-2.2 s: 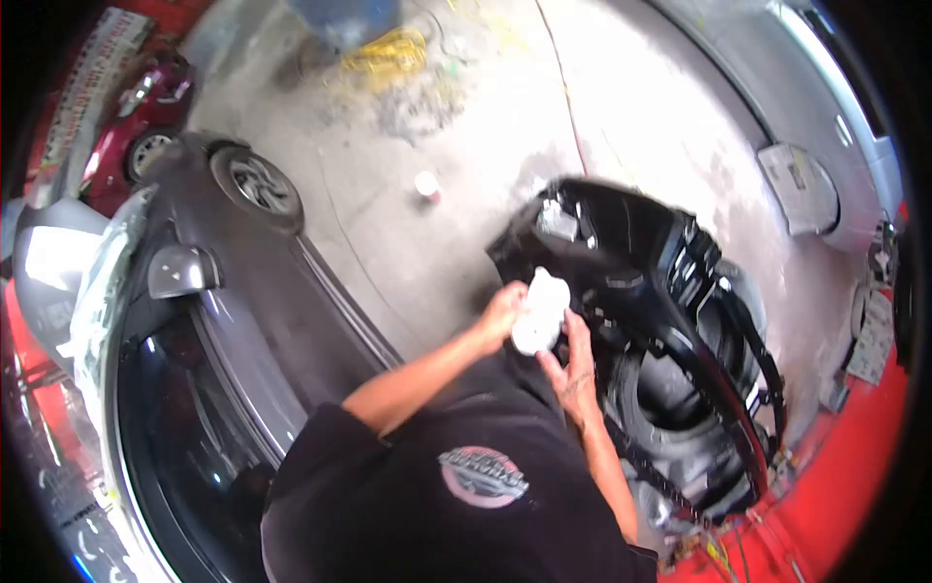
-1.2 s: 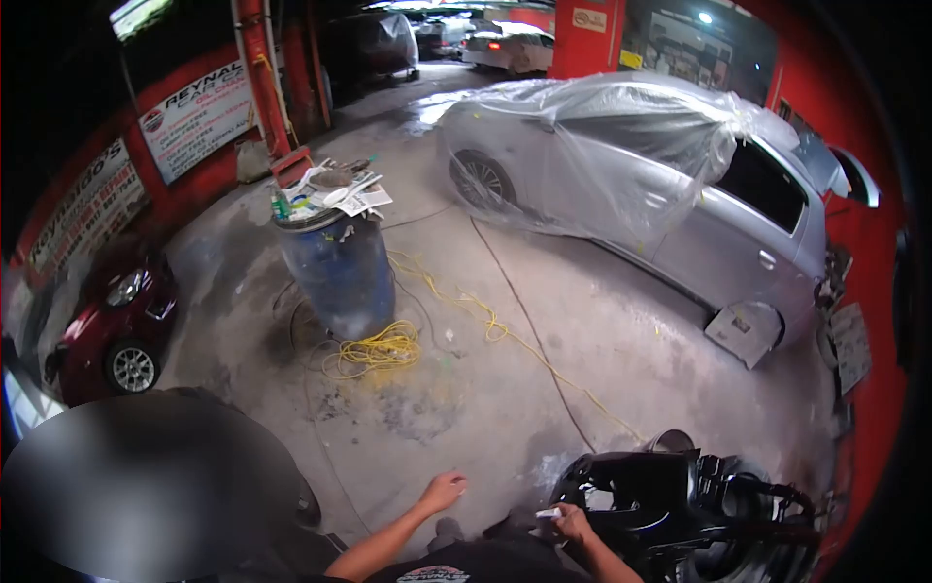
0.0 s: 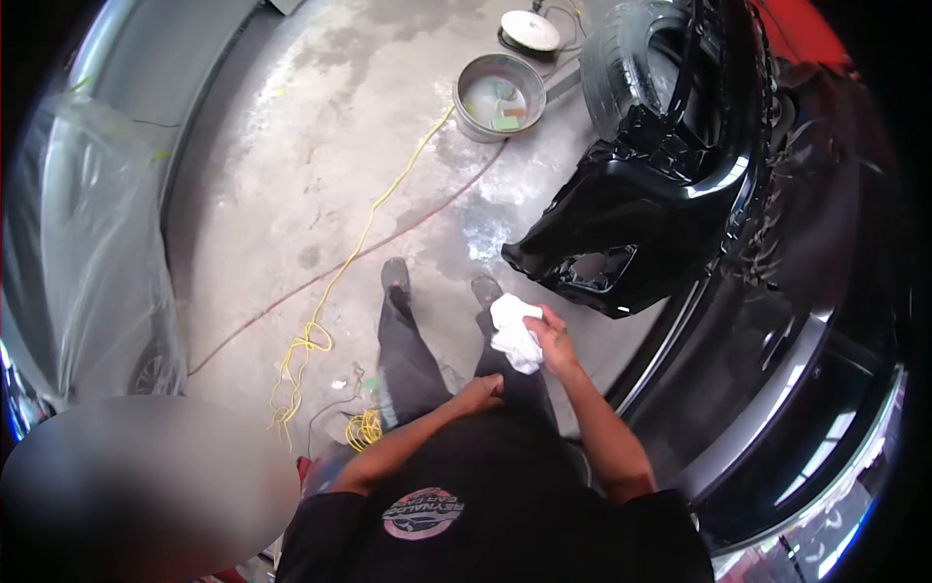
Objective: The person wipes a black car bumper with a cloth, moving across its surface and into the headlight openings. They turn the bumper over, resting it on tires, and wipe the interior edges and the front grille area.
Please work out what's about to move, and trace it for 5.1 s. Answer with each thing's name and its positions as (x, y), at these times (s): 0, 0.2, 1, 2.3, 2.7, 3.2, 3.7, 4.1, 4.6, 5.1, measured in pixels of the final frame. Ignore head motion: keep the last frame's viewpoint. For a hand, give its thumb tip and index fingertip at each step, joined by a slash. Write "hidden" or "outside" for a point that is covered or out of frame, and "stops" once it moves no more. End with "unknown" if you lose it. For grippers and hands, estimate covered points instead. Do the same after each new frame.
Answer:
white cloth: (515, 331) (487, 316) (626, 144) (496, 216) (527, 249) (533, 248) (587, 299) (578, 296) (593, 241) (620, 218)
black car bumper: (663, 197) (663, 197) (623, 211) (569, 215) (627, 251) (616, 262) hidden hidden hidden hidden
left hand: (504, 397)/(501, 385) (473, 430)/(478, 425) (559, 192)/(565, 195) (487, 202)/(501, 205) (524, 249)/(530, 238) (524, 251)/(529, 257) (579, 299)/(588, 298) (569, 294)/(580, 299) (596, 232)/(601, 243) (607, 231)/(618, 225)
right hand: (523, 316)/(520, 304) (499, 304)/(499, 292) (609, 171)/(607, 150) (491, 257)/(498, 238) (552, 288)/(559, 281) (557, 296)/(558, 283) unknown

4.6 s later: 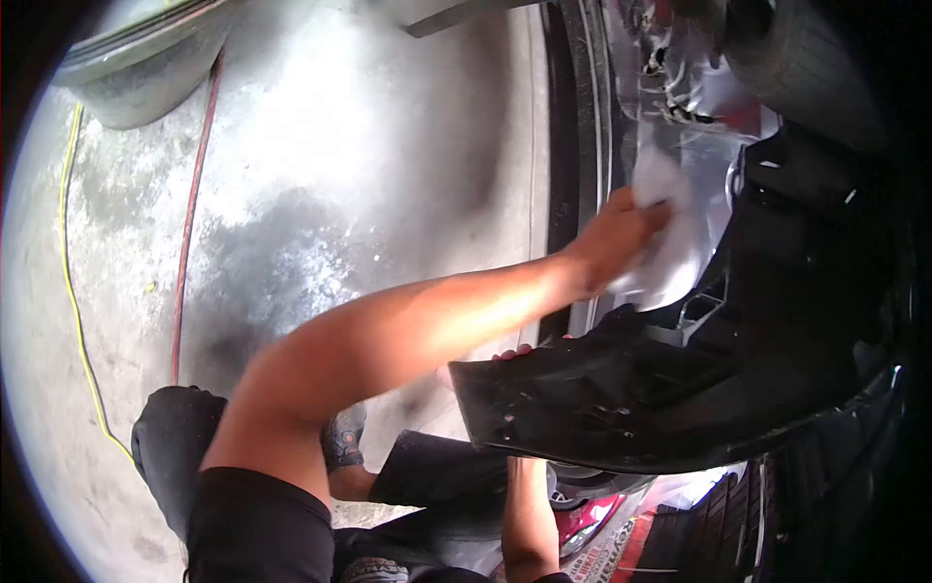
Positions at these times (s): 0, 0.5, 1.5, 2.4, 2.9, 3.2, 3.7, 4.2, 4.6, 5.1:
white cloth: (663, 219) (790, 179) (499, 430) (591, 441) (632, 351) (630, 349) (701, 352) (705, 393) (724, 294) (751, 322)
black car bumper: hidden hidden (581, 165) (645, 105) (637, 117) (635, 103) (661, 112) (675, 79) (685, 86) (694, 113)
left hand: (670, 194)/(685, 218) (763, 218)/(782, 195) (499, 413)/(551, 358) (426, 406)/(406, 363) (544, 434)/(509, 392) (537, 426)/(493, 383) (559, 444)/(517, 408) (532, 442)/(496, 389) (539, 437)/(501, 397) (557, 439)/(522, 403)

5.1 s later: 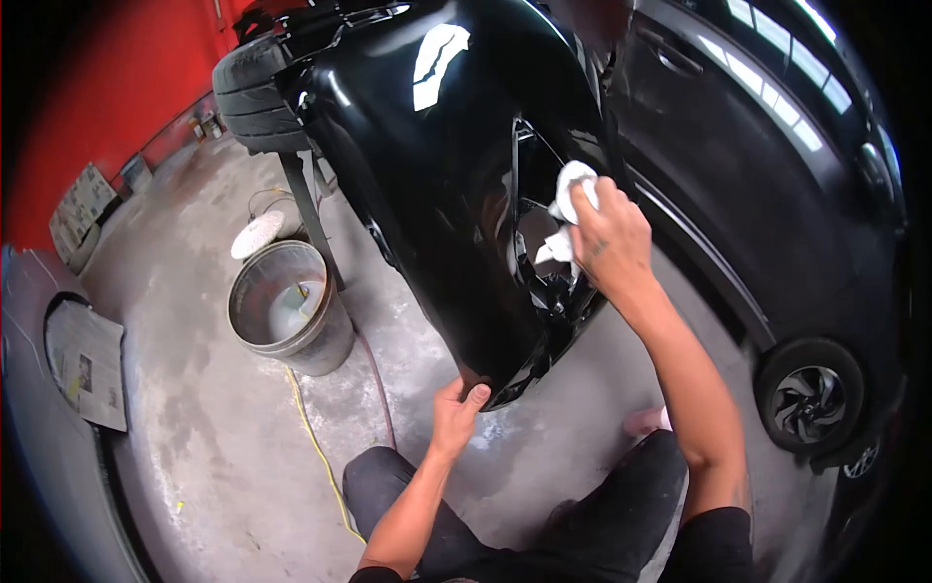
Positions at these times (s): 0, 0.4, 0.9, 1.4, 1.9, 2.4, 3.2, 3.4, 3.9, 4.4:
white cloth: (571, 204) (580, 234) (578, 236) (572, 244) (553, 217) (532, 176) (540, 177) (536, 206) (533, 230) (542, 241)
black car bumper: (459, 182) (472, 180) (480, 178) (484, 167) (487, 166) (487, 165) (478, 172) (472, 173) stops
left hand: (487, 381)/(490, 378) (481, 379)/(485, 371) (488, 348)/(489, 341) (488, 351)/(491, 344) stops
right hand: (582, 221)/(577, 184) (578, 207)/(586, 188) (588, 183)/(580, 160) (583, 193)/(575, 174) (562, 166)/(550, 142) (526, 120)/(518, 105) (524, 120)/(512, 98) (519, 151)/(519, 129) (520, 166)/(532, 167) (523, 162)/(534, 165)

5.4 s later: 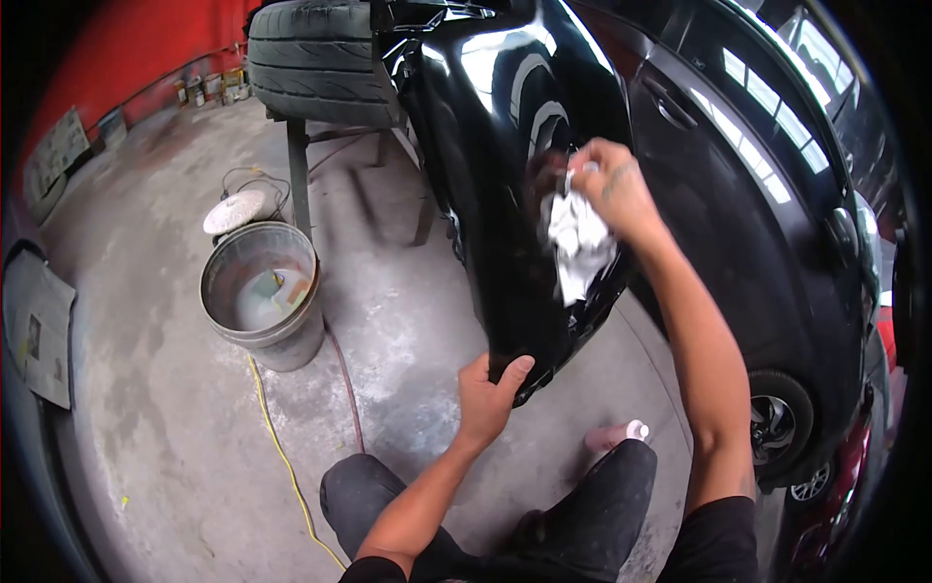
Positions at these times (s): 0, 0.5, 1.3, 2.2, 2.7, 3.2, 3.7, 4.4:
white cloth: (577, 238) (583, 200) (589, 272) (588, 291) (586, 286) (587, 315) (579, 358) (611, 326)
black car bumper: (513, 175) (511, 175) (519, 197) (528, 220) (526, 223) (520, 227) (522, 220) (554, 213)
left hand: (527, 351)/(521, 358) (529, 353)/(522, 359) (517, 350)/(511, 357) (523, 349)/(521, 357) (526, 351)/(521, 355) (516, 353)/(511, 351) (512, 350)/(506, 349) (505, 349)/(507, 345)
right hand: (577, 170)/(581, 170) (581, 130)/(592, 103) (592, 301)/(585, 273) (597, 315)/(577, 300) (584, 321)/(580, 294) (606, 335)/(611, 307) (588, 367)/(592, 341) (607, 339)/(619, 321)

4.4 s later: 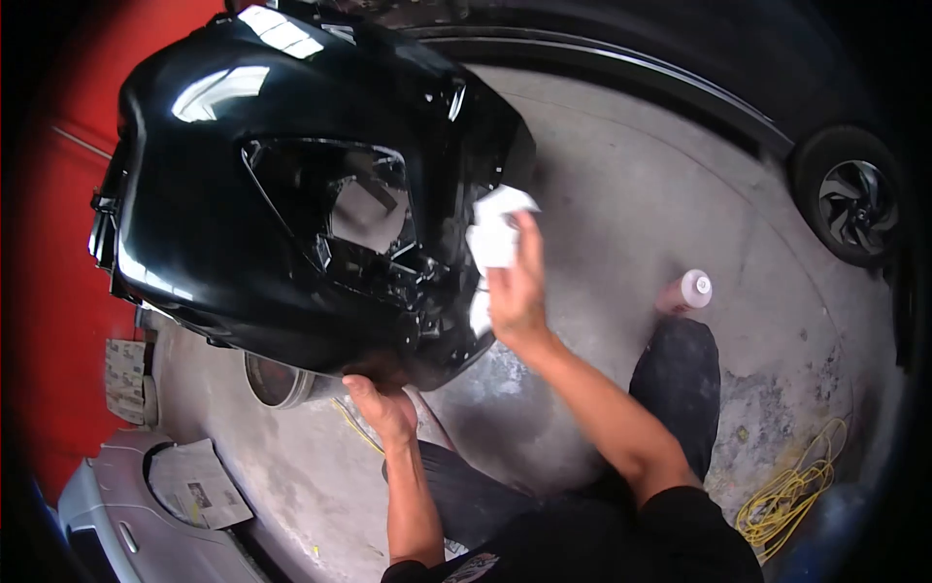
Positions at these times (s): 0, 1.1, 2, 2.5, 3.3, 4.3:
white cloth: (495, 236) (457, 279) (465, 324) (478, 330) (457, 356) (484, 346)
black car bumper: (313, 197) (306, 208) (301, 231) (299, 235) (299, 243) (295, 256)
right hand: (499, 257)/(505, 220) (457, 314)/(465, 279) (483, 338)/(475, 312) (492, 335)/(485, 315) (476, 341)/(443, 333) (498, 367)/(492, 340)

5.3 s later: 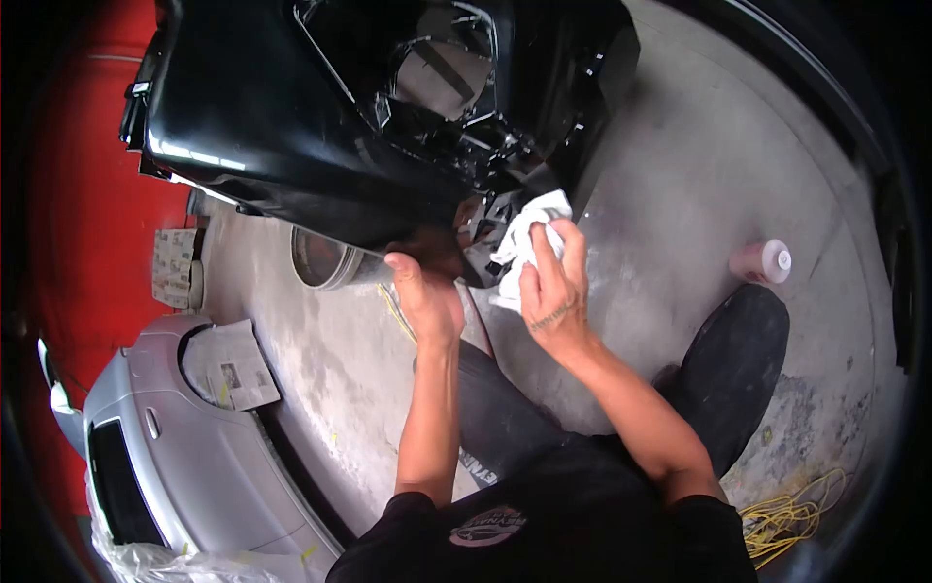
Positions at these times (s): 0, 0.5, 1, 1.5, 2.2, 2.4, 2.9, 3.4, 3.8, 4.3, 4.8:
white cloth: (527, 240) (514, 247) (402, 158) (295, 58) (118, 396) (20, 266) (144, 54) (143, 50) (137, 74) (126, 90) (126, 101)
black car bumper: (371, 124) (374, 124) (368, 87) (360, 57) (320, 22) stops
left hand: (384, 253)/(424, 214) (384, 259)/(423, 230) (384, 258)/(426, 226) (414, 257)/(451, 257) (124, 390)/(158, 370) unknown
right hand: (534, 260)/(535, 223) (534, 241)/(509, 215) (416, 136)/(390, 103) (316, 61)/(300, 35) (99, 519)/(94, 400) unknown

